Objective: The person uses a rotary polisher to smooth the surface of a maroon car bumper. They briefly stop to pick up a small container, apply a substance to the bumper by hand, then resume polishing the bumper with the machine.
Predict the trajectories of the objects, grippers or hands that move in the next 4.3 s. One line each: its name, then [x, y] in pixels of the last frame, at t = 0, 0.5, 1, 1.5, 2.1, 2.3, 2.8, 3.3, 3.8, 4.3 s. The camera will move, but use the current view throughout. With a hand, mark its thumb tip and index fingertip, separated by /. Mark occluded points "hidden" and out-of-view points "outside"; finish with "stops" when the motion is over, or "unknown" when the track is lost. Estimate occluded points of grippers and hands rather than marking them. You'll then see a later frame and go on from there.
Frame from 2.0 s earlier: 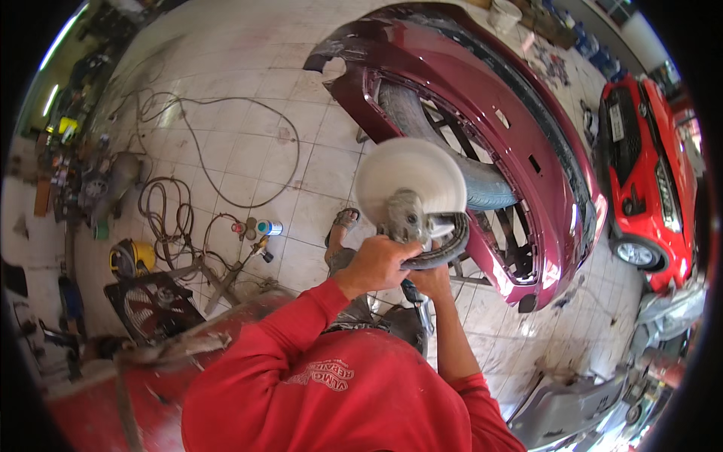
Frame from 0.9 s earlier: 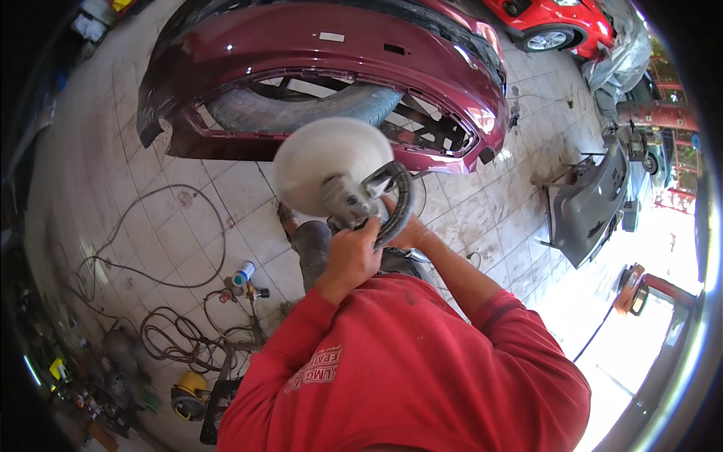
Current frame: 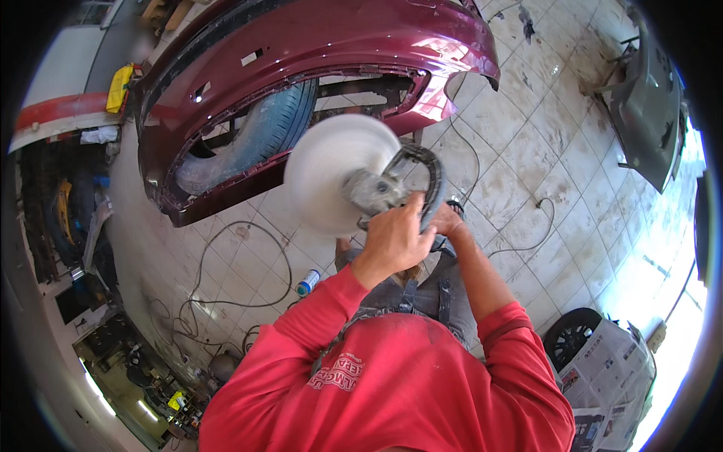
teal rotary polisher with white pad: [378, 194] [368, 203] [233, 253] [193, 244] [170, 160] [176, 132] [148, 170] [172, 133] [281, 74] [155, 139]
left hand: [429, 229]/[419, 201] [399, 242]/[393, 209] [237, 282]/[230, 257] [189, 272]/[186, 247] [141, 142]/[143, 132] [146, 113]/[149, 106] [122, 157]/[125, 153] [142, 120]/[145, 109] [250, 23]/[250, 10] [131, 127]/[133, 122]
right hand: [405, 225]/[403, 204] [402, 232]/[399, 197] [273, 272]/[271, 248] [220, 268]/[232, 235] [174, 163]/[208, 162] [174, 138]/[213, 146] [156, 181]/[186, 180] [200, 147]/[221, 154] [354, 108]/[337, 136] [174, 151]/[214, 150]

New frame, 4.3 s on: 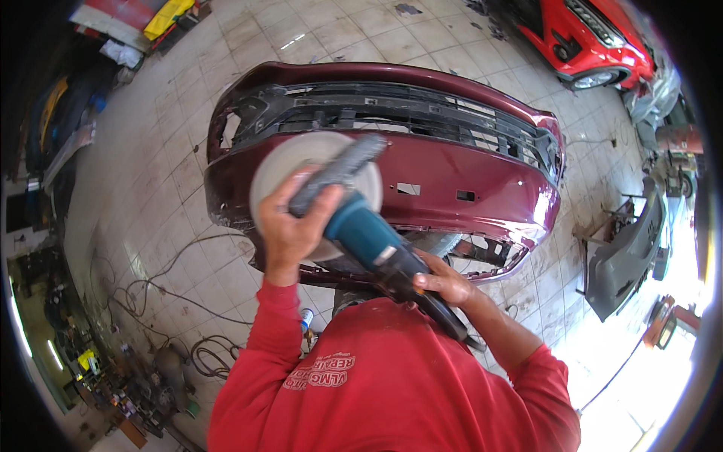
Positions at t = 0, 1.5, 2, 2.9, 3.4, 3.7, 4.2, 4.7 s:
teal rotary polisher with white pad: [356, 224] [529, 130] [404, 90] [492, 123] [537, 142] [479, 116] [341, 92] [498, 118]
left hand: [334, 189]/[319, 169] [558, 111]/[547, 96] [414, 44]/[399, 35] [514, 86]/[500, 75] [562, 115]/[545, 100] [504, 78]/[487, 66] [337, 39]/[323, 36] [514, 77]/[501, 72]
right hand: [413, 278]/[394, 257] [511, 215]/[510, 193] [420, 199]/[424, 159] [500, 234]/[486, 201] [534, 233]/[523, 209] [492, 227]/[479, 200] [383, 200]/[369, 171] [507, 228]/[494, 200]

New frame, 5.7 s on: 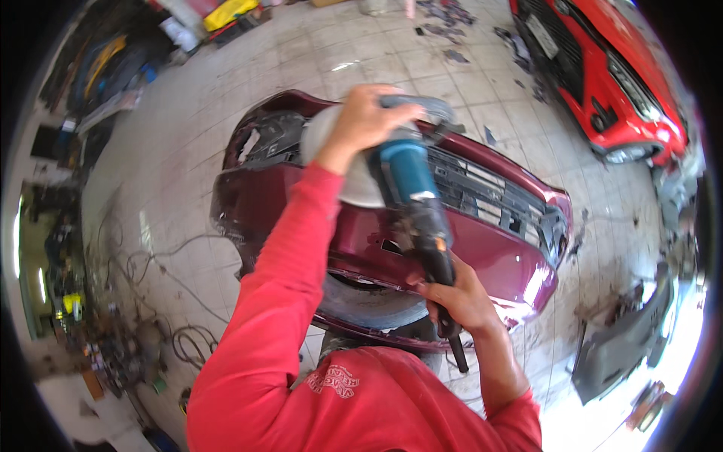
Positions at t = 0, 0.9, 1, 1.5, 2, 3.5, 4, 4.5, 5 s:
teal rotary polisher with white pad: [401, 172] [423, 386] [447, 418] outside [266, 425] [155, 268] [204, 227] [236, 225] [241, 231]
left hand: [422, 115]/[406, 107] [423, 383]/[435, 359] [440, 416]/[458, 393] outside/[463, 436] [330, 423]/[338, 396] [166, 297]/[163, 280] [202, 309]/[197, 293] [198, 314]/[196, 307] [200, 312]/[197, 305]
right hand: [421, 290]/[419, 264] [375, 404]/[393, 392] [389, 423]/[399, 412] [399, 444]/[405, 434] [383, 428]/[389, 413] [184, 283]/[196, 294] [232, 255]/[241, 243] [269, 242]/[271, 233] [277, 250]/[280, 233]

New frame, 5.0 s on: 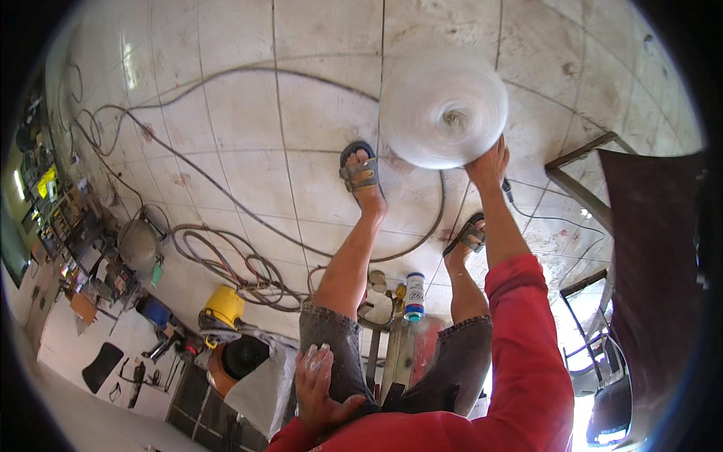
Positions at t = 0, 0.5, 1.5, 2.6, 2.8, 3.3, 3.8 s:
left hand: [368, 395]/[328, 353] [297, 295]/[278, 258] [115, 75]/[127, 62] unknown
right hand: [465, 159]/[486, 133] [470, 332]/[492, 300] unknown

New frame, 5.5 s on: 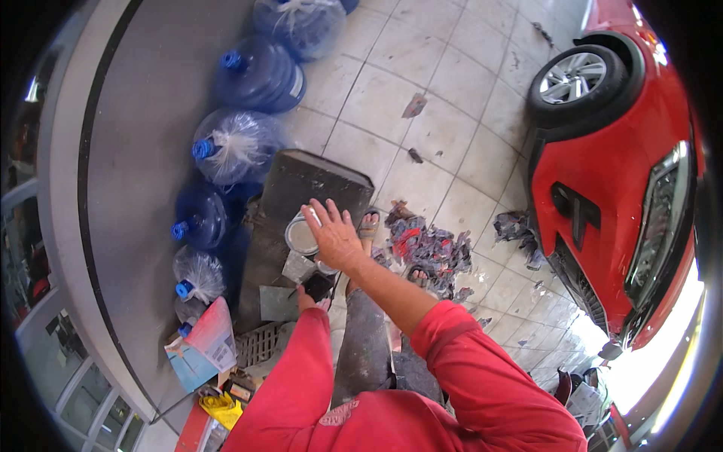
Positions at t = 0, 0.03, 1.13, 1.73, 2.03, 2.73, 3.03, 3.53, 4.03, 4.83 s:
small can of polishing compound with yellow label: [302, 235] [302, 235] [324, 207] [421, 236] [499, 283] [488, 384] [449, 401] [424, 426] [411, 430] [392, 439]
left hand: [295, 282]/[306, 290] [296, 282]/[307, 289] [306, 285]/[313, 294] [363, 363]/[345, 355] [377, 368]/[365, 358] [315, 286]/[319, 262] [401, 262]/[404, 233] [504, 315]/[508, 297] [516, 322]/[521, 311] [468, 409]/[471, 404]
right hand: [319, 257]/[303, 208] [320, 255]/[304, 209] [338, 230]/[329, 185] [426, 254]/[434, 208] [492, 295]/[517, 259] [477, 382]/[493, 390] [441, 396]/[445, 409] [421, 419]/[410, 432] [416, 425]/[393, 435] [397, 436]/[375, 440]

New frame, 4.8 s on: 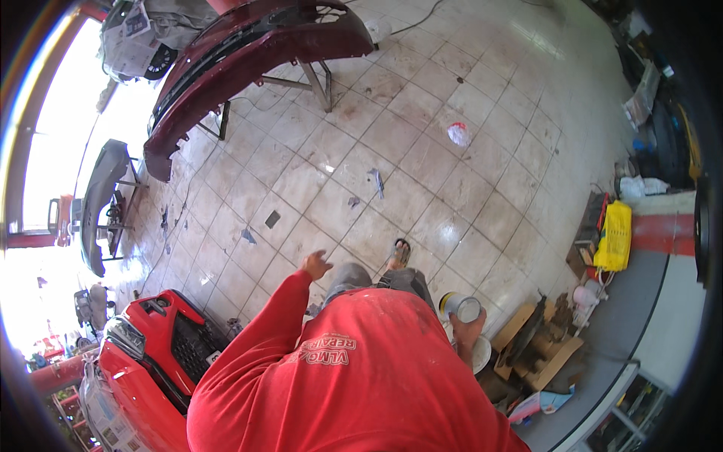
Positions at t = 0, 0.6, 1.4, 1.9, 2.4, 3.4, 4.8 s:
small can of polishing compound with yellow label: [460, 307] [504, 213] [462, 12] outside outside outside outside
left hand: [332, 266]/[324, 250] [353, 195]/[340, 189] [443, 26]/[426, 4] outside outside outside [350, 30]/[353, 42]
right hand: [451, 313]/[483, 305] [497, 216]/[524, 213] [470, 21]/outside outside outside outside outside

